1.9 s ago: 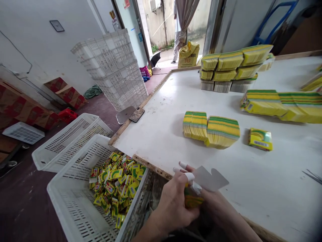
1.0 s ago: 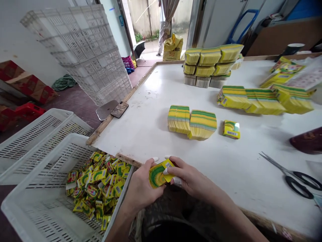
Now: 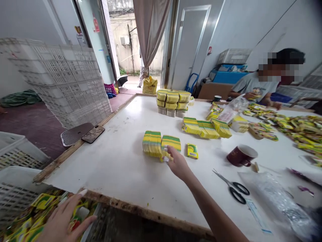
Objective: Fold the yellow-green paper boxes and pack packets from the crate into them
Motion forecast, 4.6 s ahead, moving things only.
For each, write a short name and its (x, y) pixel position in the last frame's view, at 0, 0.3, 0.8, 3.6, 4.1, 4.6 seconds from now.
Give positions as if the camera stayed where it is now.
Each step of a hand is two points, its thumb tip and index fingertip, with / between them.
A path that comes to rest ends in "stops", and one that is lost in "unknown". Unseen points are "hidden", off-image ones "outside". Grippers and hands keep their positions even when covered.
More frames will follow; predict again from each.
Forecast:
bundle of flat yellow-green box blanks: (152, 144) (150, 143) (147, 143) (133, 185) (143, 180) (147, 175)
black-handled scissors: (232, 186) (232, 186) (232, 186) (231, 185) (232, 187) (224, 183)
right hand: (163, 157)/(164, 148) (150, 142)/(157, 134) (139, 147)/(144, 135) (242, 194)/(235, 185) (250, 198)/(237, 184) (229, 194)/(223, 181)

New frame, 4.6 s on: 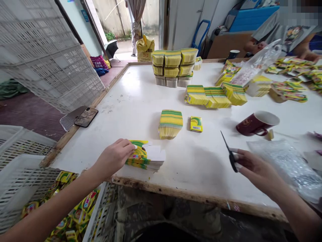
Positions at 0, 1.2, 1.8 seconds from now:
black-handled scissors: (231, 155) (155, 182) (146, 170)
right hand: (233, 164)/(228, 152) (158, 191)/(149, 177) (154, 162)/(141, 169)

